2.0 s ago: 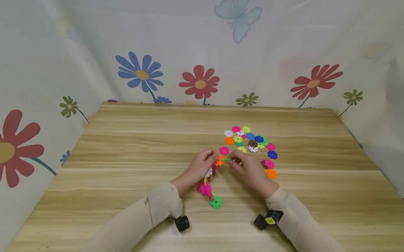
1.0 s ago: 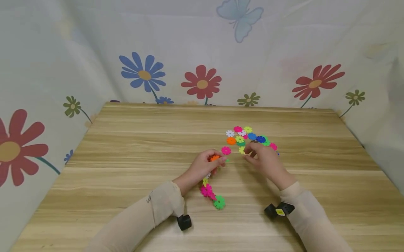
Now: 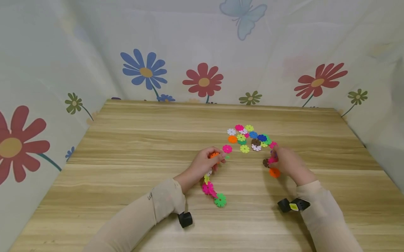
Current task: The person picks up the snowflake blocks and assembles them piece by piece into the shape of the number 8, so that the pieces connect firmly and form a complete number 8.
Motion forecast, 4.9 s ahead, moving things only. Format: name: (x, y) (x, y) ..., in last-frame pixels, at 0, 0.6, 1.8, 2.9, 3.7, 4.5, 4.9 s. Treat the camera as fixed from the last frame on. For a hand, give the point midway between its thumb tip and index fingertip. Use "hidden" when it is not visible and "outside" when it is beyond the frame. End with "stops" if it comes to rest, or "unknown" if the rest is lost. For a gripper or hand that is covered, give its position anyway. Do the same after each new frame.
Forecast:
pink snowflake block: (272, 160) (260, 151) (231, 158) (229, 156) (224, 154) (221, 154) (220, 154)
brown snowflake block: (266, 162) (266, 162) (266, 162) hidden (266, 162) (264, 160) (256, 147)
left hand: (222, 155) (221, 155) (223, 156) (222, 151) (219, 149) (216, 149) (215, 149)
right hand: (264, 162) (254, 149) (227, 155) (234, 149) (259, 159) (260, 159) (255, 152)

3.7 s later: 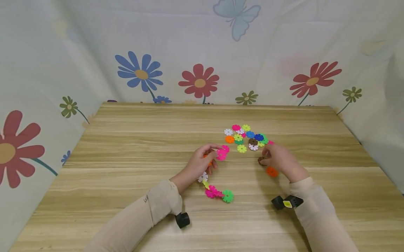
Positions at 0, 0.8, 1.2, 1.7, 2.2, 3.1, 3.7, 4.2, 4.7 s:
pink snowflake block: (221, 155) (218, 154) (217, 154) (218, 155) (218, 156) (218, 158) (213, 158) stops
brown snowflake block: (263, 161) (261, 160) (252, 147) (236, 152) (227, 156) (226, 158) stops
right hand: (256, 159) (257, 158) (252, 152) (233, 154) (225, 158) (221, 159) (220, 159) (229, 153) (241, 147)

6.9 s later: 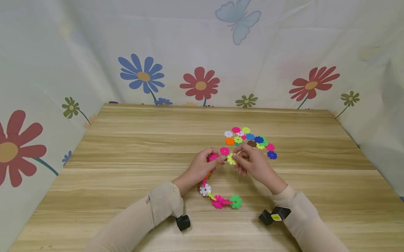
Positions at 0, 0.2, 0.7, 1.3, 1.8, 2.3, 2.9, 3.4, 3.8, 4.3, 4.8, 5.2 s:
pink snowflake block: (213, 158) (213, 158) (213, 159) (212, 158) (209, 156) (206, 156) hidden hidden hidden (208, 163) (209, 165) (210, 166)
yellow snowflake block: (232, 159) (232, 159) (231, 160) (228, 158) (224, 154) (221, 154) (220, 153) (220, 154) (220, 153) (219, 153) (220, 155) (221, 156)
orange snowflake block: (270, 174) (270, 174) (270, 174) (270, 174) (270, 174) (270, 174) (270, 174) (272, 173) (265, 168) (245, 155) (233, 156) (231, 157)
left hand: (219, 157) (219, 157) (220, 158) (220, 156) (218, 151) (215, 151) (216, 148) (216, 149) (216, 148) (215, 148) (216, 149) (216, 153)
right hand: (228, 156) (229, 155) (227, 156) (224, 153) (232, 153) (247, 153) (261, 169) (265, 172) (259, 164) (242, 156) (230, 157) (227, 160)

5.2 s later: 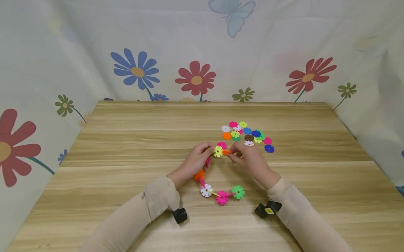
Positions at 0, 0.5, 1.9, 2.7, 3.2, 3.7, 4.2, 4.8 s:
yellow snowflake block: (218, 151) (217, 154) (209, 151) stops
orange snowflake block: (227, 153) (225, 156) (218, 151) (218, 152) (218, 152) (219, 152) stops
white snowflake block: (249, 143) (249, 143) (249, 143) (248, 143) (251, 140) (243, 144) (237, 148) (230, 153)
right hand: (224, 155) (221, 158) (236, 144) (243, 144) (246, 140) (236, 144) (230, 150) (225, 151)

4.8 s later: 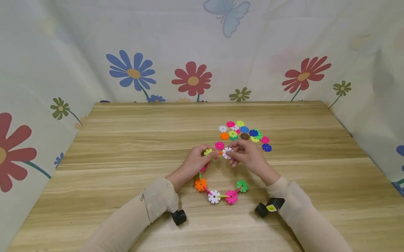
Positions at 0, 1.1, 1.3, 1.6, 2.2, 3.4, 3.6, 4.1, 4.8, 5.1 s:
green snowflake block: (200, 176) (202, 177) (201, 178) (202, 186) stops
pink snowflake block: (203, 169) (204, 170) (203, 170) (200, 178) stops
yellow snowflake block: (208, 152) (208, 152) (208, 153) (206, 160) hidden (204, 156) stops
orange snowflake block: (219, 153) (217, 152) (216, 152) hidden hidden (209, 156) stops
white snowflake block: (227, 153) (224, 151) (224, 151) (220, 155) (215, 150) stops
pink snowflake block: hidden hidden hidden hidden hidden (244, 145) (245, 145) (242, 144) (227, 152) (224, 154)
right hand: (223, 151) (222, 146) (223, 148) (219, 151) (234, 142) (241, 144) (240, 144) (240, 143) (226, 153) (223, 156)

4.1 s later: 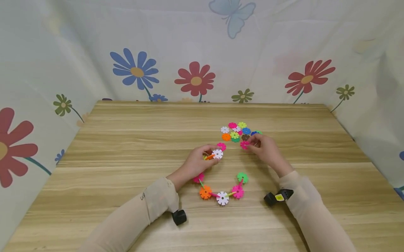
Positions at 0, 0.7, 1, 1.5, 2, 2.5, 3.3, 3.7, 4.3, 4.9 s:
green snowflake block: (201, 185) (201, 185) (201, 184) (201, 185) (201, 187) (205, 188) (207, 193) (208, 191) stops
pink snowflake block: (199, 177) (198, 177) (198, 178) (198, 178) (199, 179) (201, 181) (201, 187) (201, 186) stops
yellow snowflake block: (205, 157) (205, 157) (205, 157) (205, 158) hidden hidden (203, 171) (202, 170) stops
white snowflake block: (217, 154) (217, 154) (217, 154) (217, 154) (217, 155) (216, 154) (208, 154) (205, 152) stops
pink snowflake block: (244, 145) (229, 153) (226, 155) (226, 155) (224, 156) (225, 154) (219, 155) (214, 153) (214, 150) (213, 149)
left hand: (216, 153) (216, 152) (216, 153) (216, 153) (216, 154) (217, 153) (214, 152) (211, 150) (209, 149) (208, 148)
right hand: (243, 145) (228, 154) (225, 157) (225, 157) (223, 158) (222, 156) (228, 152) (235, 150) (253, 144) (263, 148)

